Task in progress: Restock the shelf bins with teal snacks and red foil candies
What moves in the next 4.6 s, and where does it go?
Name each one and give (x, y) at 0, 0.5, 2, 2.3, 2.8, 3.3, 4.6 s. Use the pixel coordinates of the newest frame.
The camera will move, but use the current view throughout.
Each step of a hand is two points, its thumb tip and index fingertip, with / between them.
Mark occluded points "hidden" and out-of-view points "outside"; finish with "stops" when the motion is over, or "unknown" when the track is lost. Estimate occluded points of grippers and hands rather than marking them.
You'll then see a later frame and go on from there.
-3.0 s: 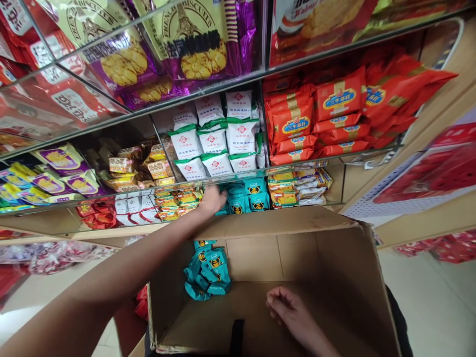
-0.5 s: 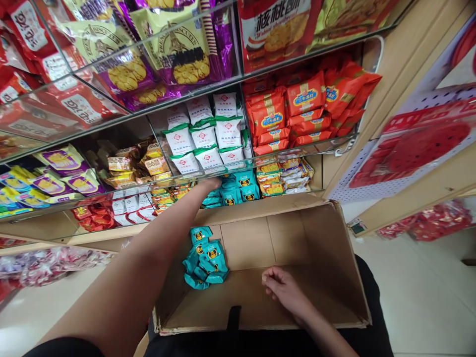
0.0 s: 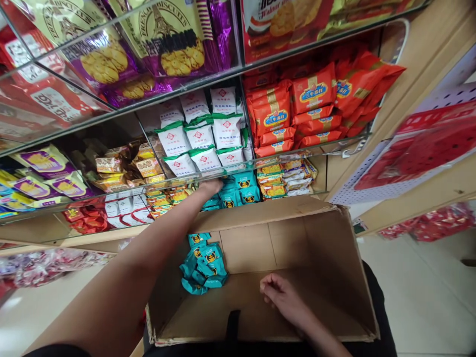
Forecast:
teal snack packet: (211, 257) (211, 257) (211, 257) (211, 257) (228, 265) (254, 277) (213, 203)
right hand: (262, 284)/(263, 290) (262, 283)/(263, 290) (262, 284)/(263, 290) (263, 288)/(266, 292) (260, 295)/(264, 300) (246, 281)/(246, 275) (264, 288)/(264, 288)

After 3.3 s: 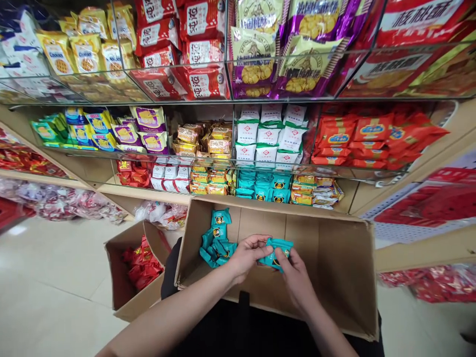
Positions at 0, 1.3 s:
teal snack packet: (277, 254) (253, 187)
left hand: (274, 248)/(273, 239) (258, 195)/(256, 187)
right hand: (278, 249)/(274, 248) (285, 263)/(282, 266)

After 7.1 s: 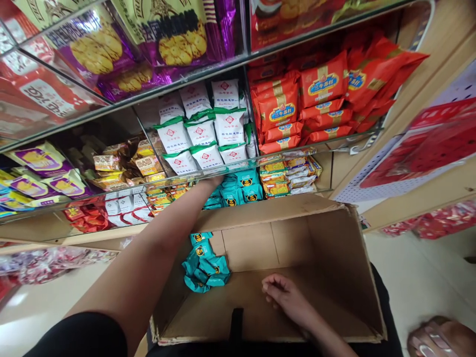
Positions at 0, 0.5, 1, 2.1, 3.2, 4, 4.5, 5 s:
teal snack packet: (218, 267) (218, 267) (218, 267) (218, 267) (218, 267) (233, 272) (246, 277) (263, 290)

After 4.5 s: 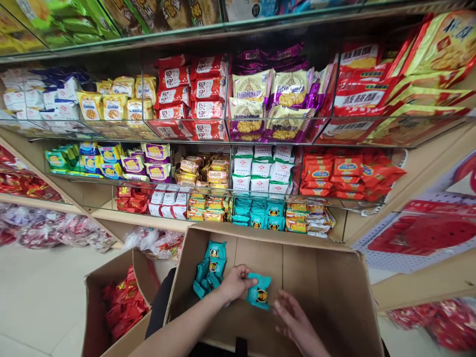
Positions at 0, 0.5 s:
teal snack packet: (259, 292) (274, 307)
left hand: (259, 281)/(251, 278) (266, 289)/(260, 297)
right hand: (277, 298)/(277, 292) (280, 299)/(277, 305)

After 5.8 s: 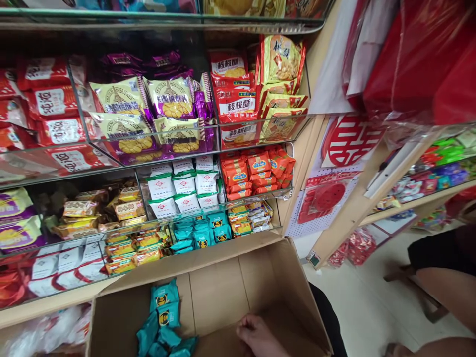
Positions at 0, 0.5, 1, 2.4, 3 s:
teal snack packet: (169, 316) (169, 316) hidden (216, 313) (175, 265)
right hand: (236, 330)/(240, 333) (234, 333)/(237, 334) (240, 327)/(240, 330) (223, 315)/(223, 306) (227, 336)/(231, 337)

